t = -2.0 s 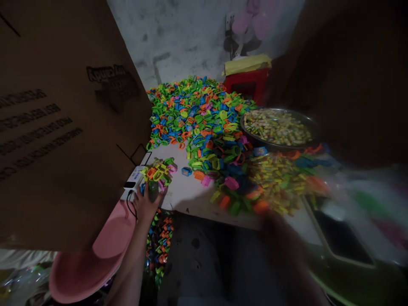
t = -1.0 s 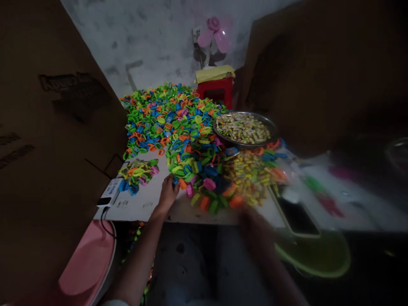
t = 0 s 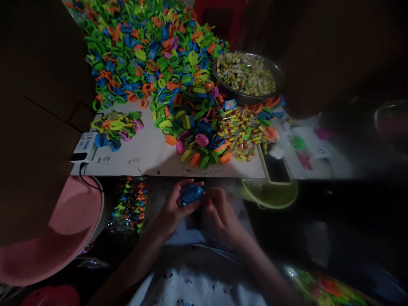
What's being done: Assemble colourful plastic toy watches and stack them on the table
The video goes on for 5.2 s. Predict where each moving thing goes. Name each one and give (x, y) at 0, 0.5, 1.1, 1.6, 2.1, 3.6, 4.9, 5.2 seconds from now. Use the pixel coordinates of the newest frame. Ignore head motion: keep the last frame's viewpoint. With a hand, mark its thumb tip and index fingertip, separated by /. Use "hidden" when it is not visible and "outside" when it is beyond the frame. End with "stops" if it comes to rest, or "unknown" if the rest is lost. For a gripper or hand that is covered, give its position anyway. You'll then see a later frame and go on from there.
blue toy watch: (192, 195) (190, 205) (187, 207) (147, 181) (108, 156) stops
yellow toy watch: (186, 156) (186, 156) (186, 156) (186, 156) (181, 158) (198, 190) (114, 165) (124, 145)
small wrapped candy: hidden hidden hidden (238, 163) (240, 178) (213, 189) (126, 156) hidden
left hand: (199, 201)/(193, 182) (205, 210)/(200, 196) (203, 209)/(199, 193) (142, 141)/(134, 131) (183, 159)/(179, 159) (207, 197)/(196, 183) (122, 163)/(116, 156) (129, 148)/(115, 138)
right hand: (205, 202)/(204, 196) (212, 203)/(203, 200) (201, 214)/(202, 215) (238, 163)/(241, 160) (234, 179)/(239, 178) (217, 193)/(215, 192) (217, 182)/(217, 170) (245, 172)/(245, 162)

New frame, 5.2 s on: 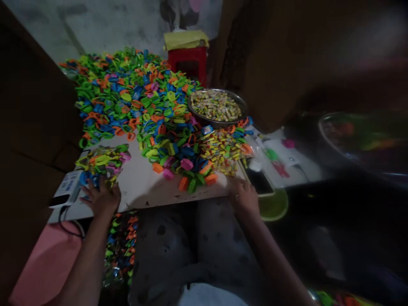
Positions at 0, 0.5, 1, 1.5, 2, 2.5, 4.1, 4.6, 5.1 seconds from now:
orange toy watch: (183, 184) (184, 182) (176, 206) (186, 218) (190, 234) (186, 227) (184, 233) (146, 201) (121, 180)
small wrapped candy: hidden hidden (226, 178) (204, 207) (207, 222) (207, 216) hidden hidden hidden
left hand: (117, 183)/(103, 175) (184, 182)/(181, 183) (177, 202)/(172, 197) (191, 219)/(192, 203) (199, 219)/(196, 229) (189, 219)/(192, 211) (199, 225)/(196, 217) unknown
right hand: (232, 191)/(230, 180) (225, 178)/(229, 177) (227, 178)/(225, 176) (205, 213)/(202, 207) (199, 224)/(206, 222) (203, 220)/(205, 218) (202, 229)/(194, 220) (222, 184)/(216, 172) (219, 181)/(214, 175)

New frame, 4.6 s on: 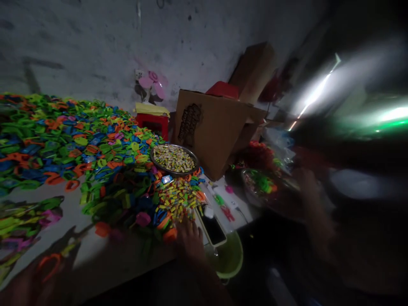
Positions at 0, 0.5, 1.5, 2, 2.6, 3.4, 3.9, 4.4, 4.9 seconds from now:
orange toy watch: (78, 294) (34, 257) stops
green toy watch: (147, 247) (147, 247) (134, 281) (132, 302) (128, 301) (87, 290) outside stops
pink toy watch: (117, 235) (117, 235) (117, 235) (117, 235) (117, 235) (117, 235) (120, 233) (127, 278) (135, 296)
small wrapped candy: hidden hidden (163, 265) (153, 274) hidden hidden hidden hidden hidden
right hand: (180, 237)/(175, 223) (178, 234)/(173, 226) (167, 267)/(158, 261) (161, 278)/(157, 278) (159, 292)/(145, 285) (164, 268)/(167, 256) (182, 243)/(180, 240) (157, 283)/(149, 277) (156, 292)/(156, 294)

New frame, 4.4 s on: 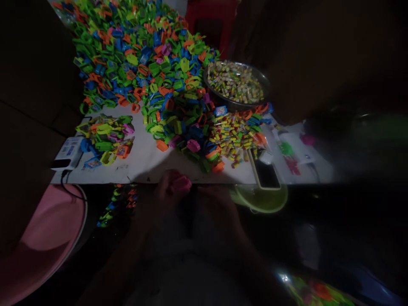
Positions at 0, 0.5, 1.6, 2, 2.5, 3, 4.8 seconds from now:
pink toy watch: (180, 184) (188, 199) (139, 165) (127, 157) stops
orange toy watch: (163, 145) (163, 145) (163, 145) (164, 150) (174, 177) (180, 190) (181, 204)
left hand: (186, 186)/(179, 175) (197, 206)/(189, 186) unknown
right hand: (204, 197)/(198, 191) (204, 203)/(204, 204) (235, 171)/(232, 166) (224, 185)/(220, 180) (192, 194)/(186, 183) (201, 204)/(196, 199) unknown

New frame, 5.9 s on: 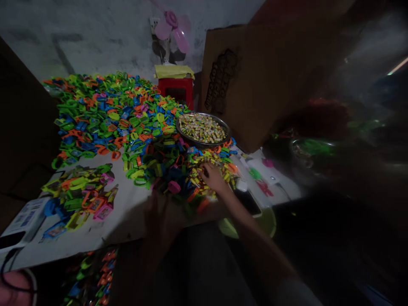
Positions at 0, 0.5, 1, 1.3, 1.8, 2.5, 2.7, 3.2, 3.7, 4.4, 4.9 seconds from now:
green toy watch: (189, 211) (189, 211) (191, 221) (186, 235) (172, 255) (172, 264) (172, 263) (174, 268) (92, 199) hidden hidden
orange toy watch: (202, 206) (202, 206) (202, 206) (202, 206) (202, 206) (202, 206) (202, 206) (202, 206) (202, 206) (196, 214) (180, 215)
small wrapped candy: hidden hidden hidden hidden hidden hidden hidden hidden (215, 203) (225, 205) (193, 227)
right hand: (199, 170)/(199, 167) (209, 186)/(205, 184) (223, 208)/(219, 202) (201, 240)/(194, 227) (205, 250)/(201, 248) (199, 251)/(193, 248) (197, 252)/(187, 246) (188, 275)/(190, 280) (215, 205)/(216, 204) (223, 210)/(225, 202) (190, 228)/(189, 223)

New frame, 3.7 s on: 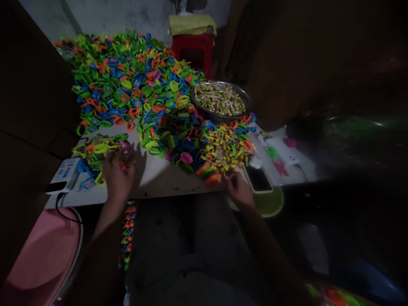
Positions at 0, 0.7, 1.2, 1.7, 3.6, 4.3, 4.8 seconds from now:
orange toy watch: (213, 178) (206, 184) (192, 183) (176, 204) (175, 222) (84, 161) (102, 164)
small wrapped candy: (226, 176) (236, 178) (203, 193) hidden hidden hidden hidden
left hand: (136, 161)/(127, 152) (208, 182)/(207, 180) (191, 180)/(190, 182) (182, 208)/(175, 192) (184, 222)/(185, 214) (112, 158)/(97, 150) (171, 162)/(172, 160)
right hand: (226, 177)/(227, 177) (234, 182)/(237, 176) (201, 193)/(200, 190) (196, 205)/(191, 200) (185, 227)/(186, 233) unknown

